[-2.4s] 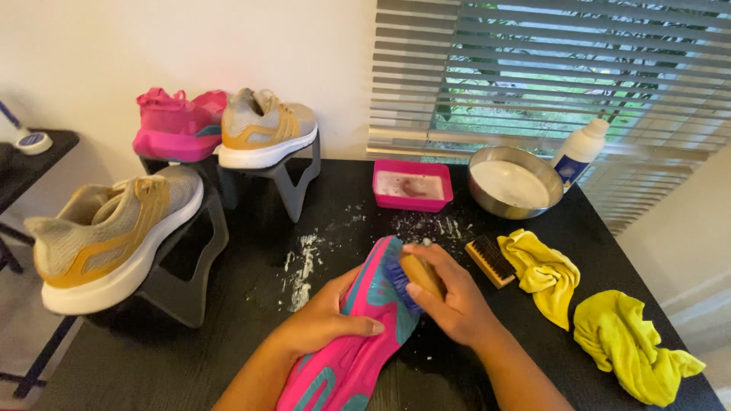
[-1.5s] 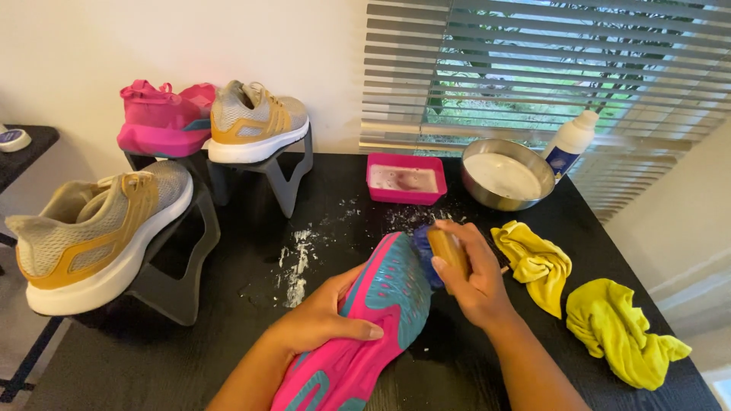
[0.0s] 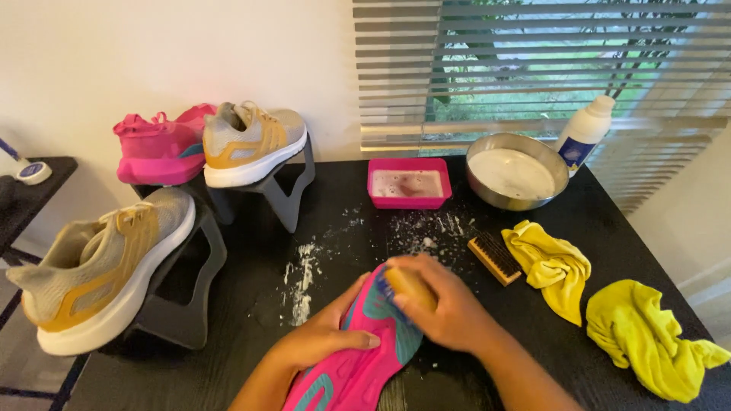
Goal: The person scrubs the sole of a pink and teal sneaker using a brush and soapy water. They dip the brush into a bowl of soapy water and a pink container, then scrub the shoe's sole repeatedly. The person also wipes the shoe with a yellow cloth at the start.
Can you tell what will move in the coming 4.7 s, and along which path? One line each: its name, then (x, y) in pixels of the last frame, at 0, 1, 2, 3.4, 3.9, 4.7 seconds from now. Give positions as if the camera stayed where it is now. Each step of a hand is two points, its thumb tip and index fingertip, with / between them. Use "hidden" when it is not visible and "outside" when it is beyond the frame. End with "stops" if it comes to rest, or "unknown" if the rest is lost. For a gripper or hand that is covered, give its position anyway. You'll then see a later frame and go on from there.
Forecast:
pink and teal sneaker: (361, 354) (370, 338) (364, 332) (353, 336) stops
wooden brush with blue bristles: (405, 290) (409, 263) (402, 263) (386, 280) (396, 265) (388, 282)
left hand: (377, 338)/(379, 271) (380, 336)/(374, 268) (377, 329)/(353, 260) (369, 325)/(354, 261) stops
right hand: (398, 297)/(390, 265) (405, 259)/(401, 238) (399, 258)/(396, 234) (379, 296)/(367, 256) (391, 274)/(387, 245) (384, 295)/(374, 265)

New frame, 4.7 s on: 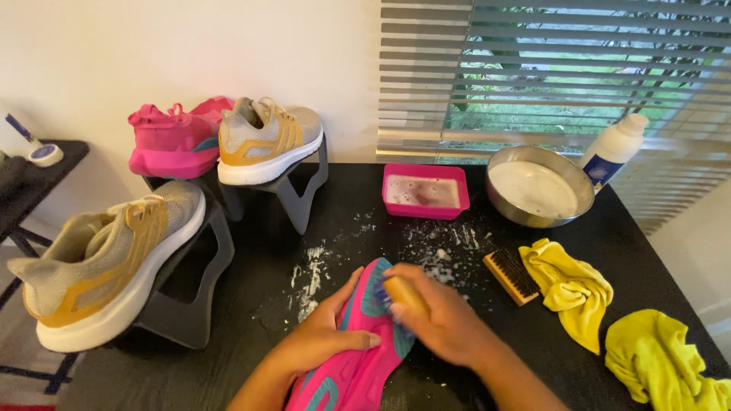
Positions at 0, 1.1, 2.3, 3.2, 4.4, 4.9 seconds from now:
pink and teal sneaker: (360, 346) (362, 360) (363, 358) (367, 360) (358, 352) (357, 354)
wooden brush with blue bristles: (401, 296) (400, 288) (415, 275) (414, 275) (412, 293) (414, 292)
left hand: (378, 338)/(363, 267) (385, 348)/(371, 271) (383, 356)/(383, 277) (383, 356)/(381, 279) (378, 342)/(370, 271) (374, 342)/(366, 275)
right hand: (396, 308)/(387, 276) (397, 294)/(388, 264) (409, 282)/(401, 255) (412, 273)/(405, 251) (406, 289)/(399, 262) (409, 298)/(404, 269)

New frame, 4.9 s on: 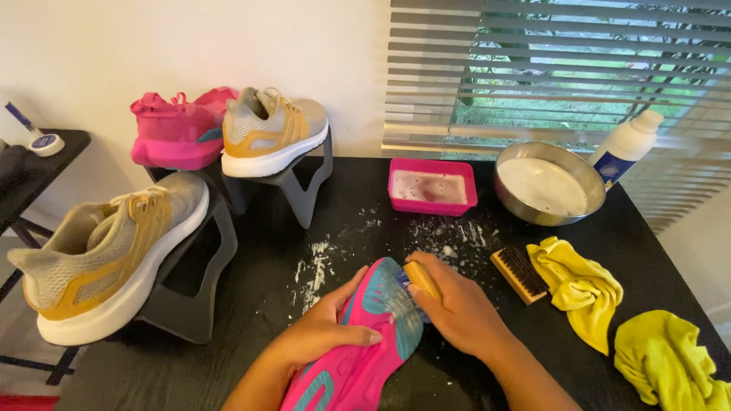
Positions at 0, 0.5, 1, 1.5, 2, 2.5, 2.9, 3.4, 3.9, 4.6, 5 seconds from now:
pink and teal sneaker: (361, 346) (354, 341) (358, 344) (366, 350) (368, 362) (366, 356) stops
wooden brush with blue bristles: (419, 284) (406, 308) (426, 283) (412, 295) (418, 271) (416, 286) (415, 291) (427, 277) (411, 273) (394, 287) (406, 272)
left hand: (379, 334)/(370, 266) (376, 330)/(369, 263) (380, 336)/(369, 260) (387, 356)/(385, 269) (386, 356)/(390, 276) (386, 354)/(387, 273) (385, 350)/(393, 274) (383, 347)/(390, 270) (384, 346)/(388, 276) (385, 350)/(397, 296) (381, 346)/(386, 277)
right hand: (415, 290)/(409, 260) (399, 319)/(393, 290) (417, 289)/(410, 251) (410, 305)/(401, 259) (410, 277)/(404, 249) (409, 291)/(399, 258) (406, 298)/(397, 271) (417, 281)/(413, 257) (404, 282)/(394, 255) (385, 290)/(368, 262) (398, 274)/(385, 242)

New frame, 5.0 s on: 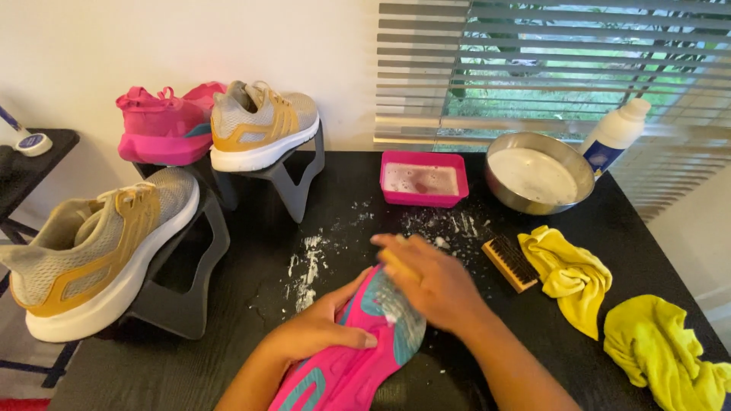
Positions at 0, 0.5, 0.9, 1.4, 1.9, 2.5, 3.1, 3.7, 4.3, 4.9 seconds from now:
wooden brush with blue bristles: (397, 266) (405, 261) (410, 256) (415, 266) (412, 275) (412, 266) (396, 279) (386, 305) (414, 266) (397, 284)
right hand: (389, 268)/(376, 237) (399, 264)/(390, 227) (405, 258)/(394, 224) (410, 268)/(399, 238) (400, 282)/(389, 255) (403, 270)/(396, 243) (385, 283)/(374, 253) (378, 304)/(360, 268) (402, 271)/(393, 237) (385, 288)/(373, 256)

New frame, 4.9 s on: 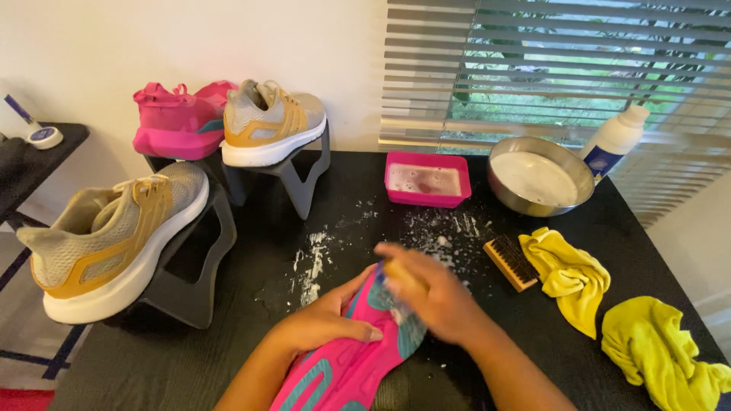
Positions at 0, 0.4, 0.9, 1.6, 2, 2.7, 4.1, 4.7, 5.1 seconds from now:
wooden brush with blue bristles: (402, 279) (408, 271) (419, 261) (412, 266) (408, 271) (410, 274) (413, 266) (419, 271) (418, 270)
left hand: (378, 333)/(385, 266) (378, 332)/(382, 264) (383, 347)/(382, 268) (384, 347)/(383, 269) (385, 347)/(384, 267) (384, 345)/(382, 267) (384, 343)/(381, 266) (380, 335)/(382, 262) (381, 334)/(385, 261)
right hand: (391, 282)/(379, 252) (399, 273)/(387, 241) (410, 266)/(400, 231) (403, 271)/(395, 234) (399, 276)/(389, 239) (402, 279)/(392, 240) (401, 271)/(394, 233) (409, 274)/(402, 233) (410, 274)/(399, 238)

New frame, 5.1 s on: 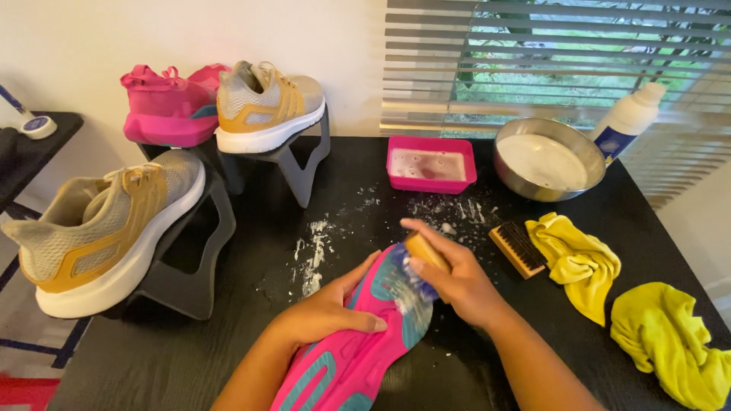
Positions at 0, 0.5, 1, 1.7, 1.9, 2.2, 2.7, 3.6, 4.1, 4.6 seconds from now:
wooden brush with blue bristles: (421, 258) (399, 273) (404, 266) (411, 259) (424, 244) (427, 241) (419, 257) (419, 291) (407, 290) (424, 256)
right hand: (413, 262)/(402, 225) (391, 278)/(377, 241) (397, 270)/(383, 237) (405, 260)/(394, 227) (418, 247)/(408, 214) (421, 245)/(412, 217) (413, 257)/(401, 220) (416, 287)/(409, 265) (400, 296)/(391, 273) (418, 257)/(408, 230)

